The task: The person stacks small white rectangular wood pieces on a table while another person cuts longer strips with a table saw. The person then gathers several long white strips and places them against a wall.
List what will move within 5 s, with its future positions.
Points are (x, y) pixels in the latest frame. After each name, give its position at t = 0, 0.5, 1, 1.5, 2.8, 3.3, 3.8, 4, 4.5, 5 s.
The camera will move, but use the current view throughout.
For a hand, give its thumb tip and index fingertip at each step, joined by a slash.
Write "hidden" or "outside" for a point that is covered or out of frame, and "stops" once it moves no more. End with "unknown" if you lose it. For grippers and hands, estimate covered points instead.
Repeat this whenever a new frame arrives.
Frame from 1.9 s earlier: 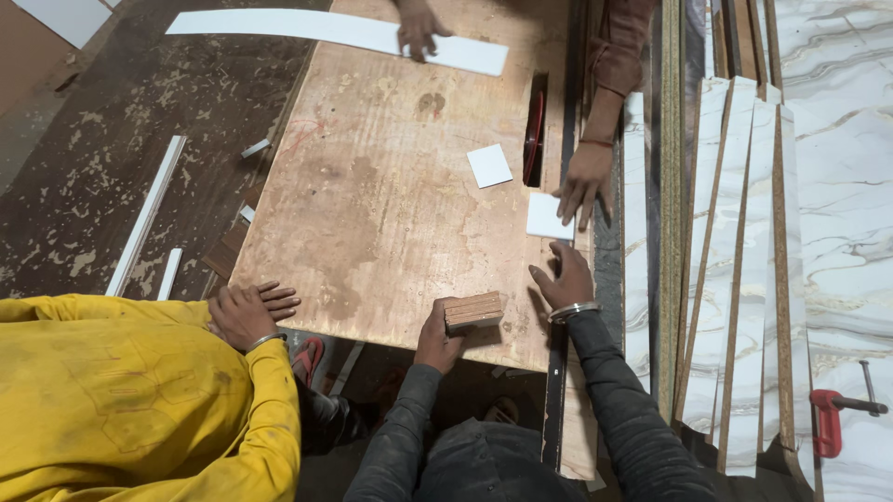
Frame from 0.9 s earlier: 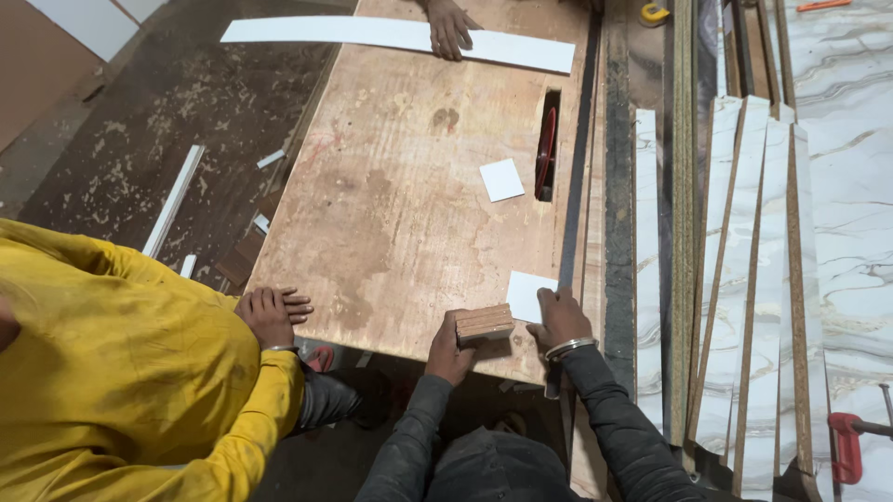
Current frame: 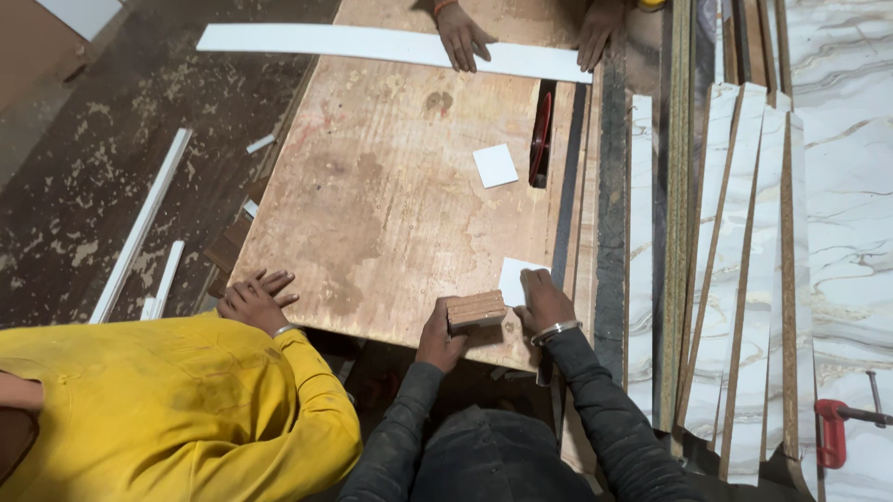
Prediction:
left hand: (463, 330)/(460, 296) (464, 331)/(460, 302) (464, 337)/(461, 279) (467, 333)/(468, 298) (468, 332)/(465, 301) (469, 332)/(465, 282) stops
right hand: (510, 307)/(521, 270) (516, 310)/(542, 272) (511, 283)/(495, 287) (522, 270)/(490, 276) (510, 301)/(530, 253) (514, 283)/(503, 268) (501, 260)/(485, 245) (517, 263)/(497, 252) (517, 276)/(490, 271) (565, 246)/(570, 237)

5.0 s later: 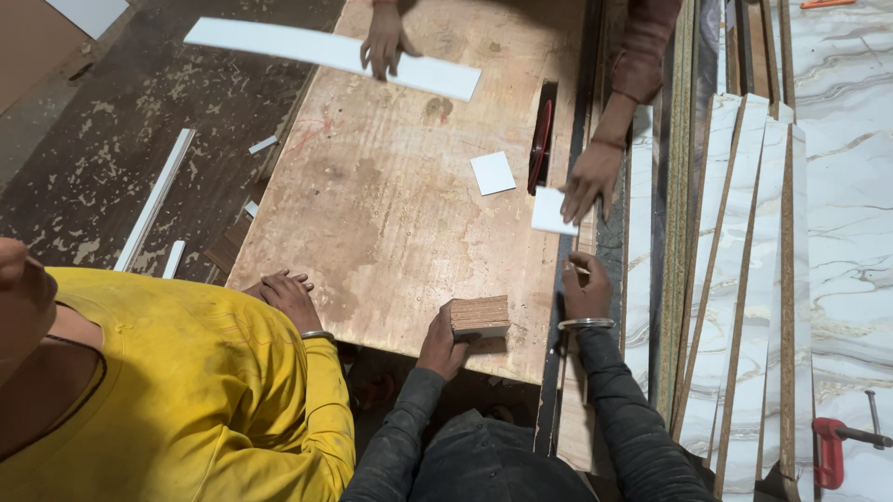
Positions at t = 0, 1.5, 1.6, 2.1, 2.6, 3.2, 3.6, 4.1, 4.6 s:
small white wood square: (555, 211) (521, 255) (509, 271) hidden hidden hidden hidden hidden hidden
small white wood square: hidden hidden hidden hidden (555, 215) (518, 281) (524, 293) hidden hidden
right hand: (563, 255)/(569, 246) (513, 280)/(541, 240) (493, 269)/(507, 249) (492, 271)/(477, 262) (527, 239)/(538, 227) (504, 290)/(520, 233) (513, 262)/(520, 259) (498, 245)/(469, 255) (540, 243)/(532, 248)

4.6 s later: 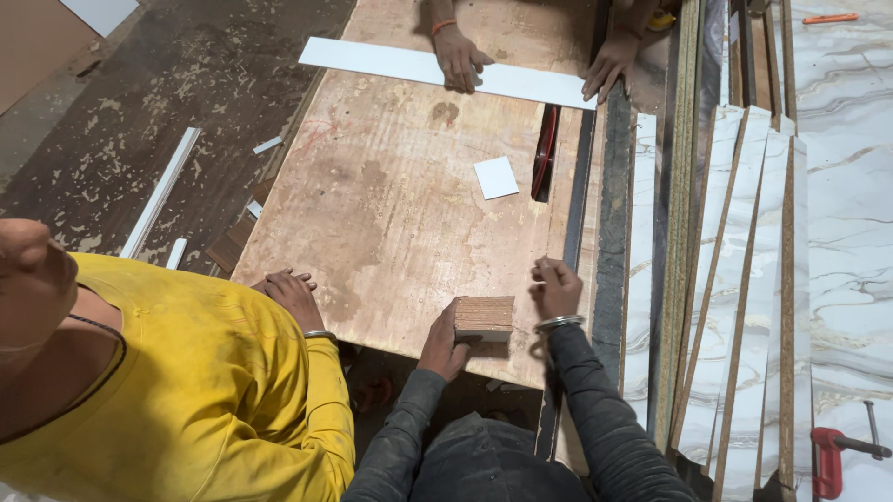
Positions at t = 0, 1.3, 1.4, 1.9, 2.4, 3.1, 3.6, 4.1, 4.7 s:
small white wood square: hidden (538, 246) (520, 268) (504, 286) hidden hidden hidden hidden hidden
small white wood square: hidden hidden hidden hidden hidden (565, 175) (558, 215) (530, 273) (523, 288)
right hand: (542, 248)/(534, 253) (509, 277)/(526, 255) (507, 289)/(514, 265) (494, 269)/(505, 251) (513, 259)/(494, 281) (542, 253)/(543, 257) (501, 273)/(544, 225) (512, 275)/(535, 248) (513, 270)/(528, 250)

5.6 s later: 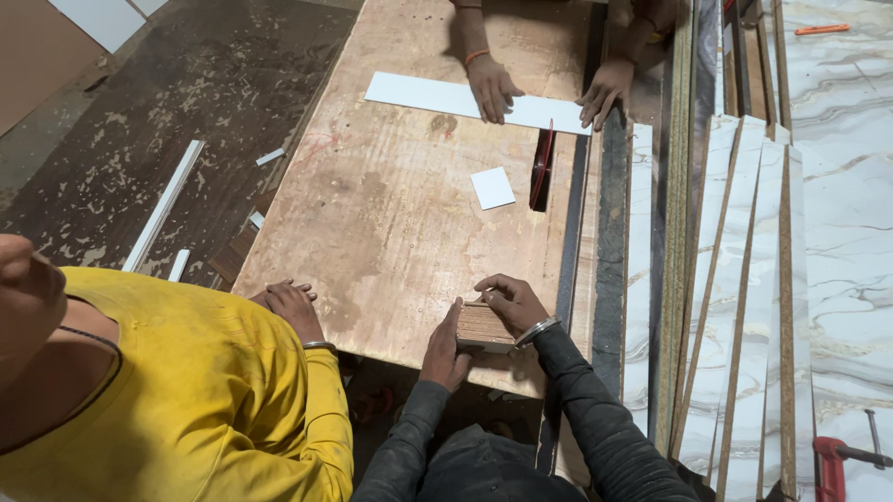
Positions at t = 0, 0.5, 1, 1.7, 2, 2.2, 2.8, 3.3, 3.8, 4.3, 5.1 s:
small white wood square: hidden (559, 211) (512, 286) (484, 297) (483, 299) hidden hidden hidden hidden hidden hidden
small white wood square: hidden hidden hidden hidden hidden hidden (557, 229) (526, 310) (535, 301) (488, 284) hidden
right hand: (475, 289)/(468, 284) (485, 276)/(478, 278) (498, 299)/(518, 269) (489, 285)/(486, 291) (484, 287)/(483, 293) (471, 296)/(490, 304) (518, 254)/(543, 239) (503, 297)/(538, 251) (532, 273)/(546, 238) (469, 273)/(460, 255) (512, 293)/(538, 269)

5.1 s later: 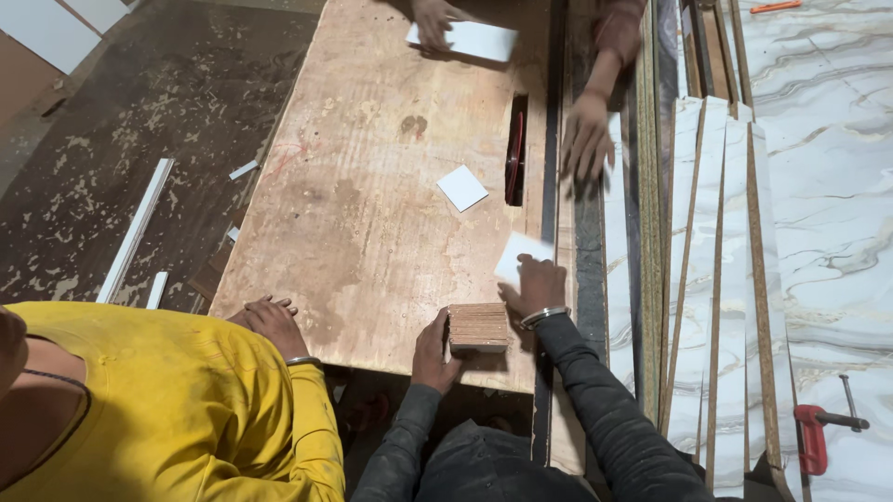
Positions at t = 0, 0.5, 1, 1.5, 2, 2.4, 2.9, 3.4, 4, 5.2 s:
small white wood square: (523, 261) (517, 305) hidden hidden hidden hidden hidden hidden hidden hidden
small white wood square: hidden hidden hidden (540, 134) (532, 241) (490, 286) (474, 298) hidden hidden hidden
small white wood square: hidden hidden hidden hidden hidden hidden hidden hidden (536, 198) (475, 301)
left hand: (462, 352)/(447, 296) (462, 348)/(445, 296) (462, 355)/(447, 292) (466, 351)/(447, 298) (463, 354)/(448, 295) (465, 350)/(448, 296) (461, 354)/(428, 294) (472, 357)/(447, 299) (488, 349)/(450, 299) (477, 355)/(442, 293)
right hand: (496, 289)/(520, 263) (507, 288)/(516, 253) (452, 298)/(452, 293) (434, 299)/(444, 266) (489, 272)/(517, 235) (488, 296)/(505, 259) (484, 289)/(479, 299) (473, 291)/(477, 300) (498, 259)/(521, 231) (479, 281)/(472, 295)

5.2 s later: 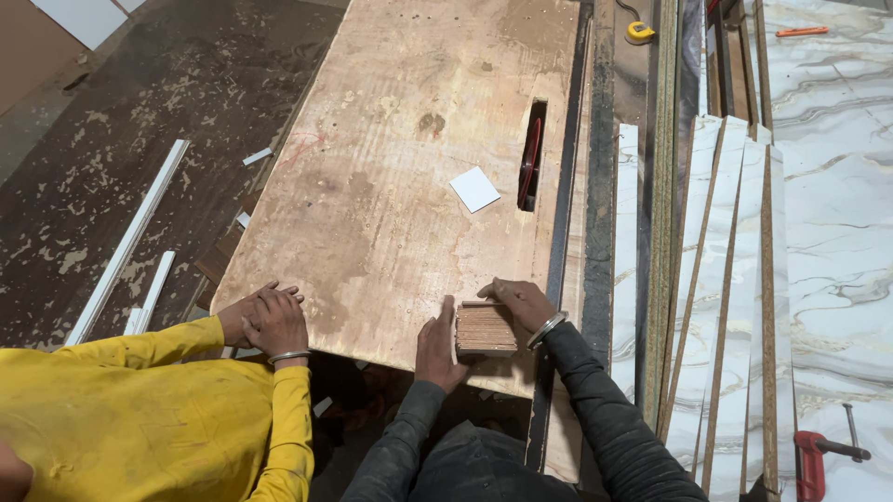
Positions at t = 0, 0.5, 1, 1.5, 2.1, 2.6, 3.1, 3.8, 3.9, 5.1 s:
stack of small white-faced wood squares: (486, 330) (441, 327) (286, 329) (172, 362) (40, 293) (40, 293) hidden hidden hidden hidden
left hand: (477, 357)/(447, 292) (479, 352)/(432, 309) (364, 322)/(320, 318) (247, 355)/(228, 343) (111, 355)/(150, 317) (455, 325)/(454, 299) (455, 327)/(456, 305) stops
right hand: (485, 283)/(477, 296) (505, 276)/(483, 263) (393, 317)/(387, 293) (407, 324)/(401, 315) (465, 330)/(461, 330) (455, 325)/(458, 322) (457, 322)/(467, 322) stops

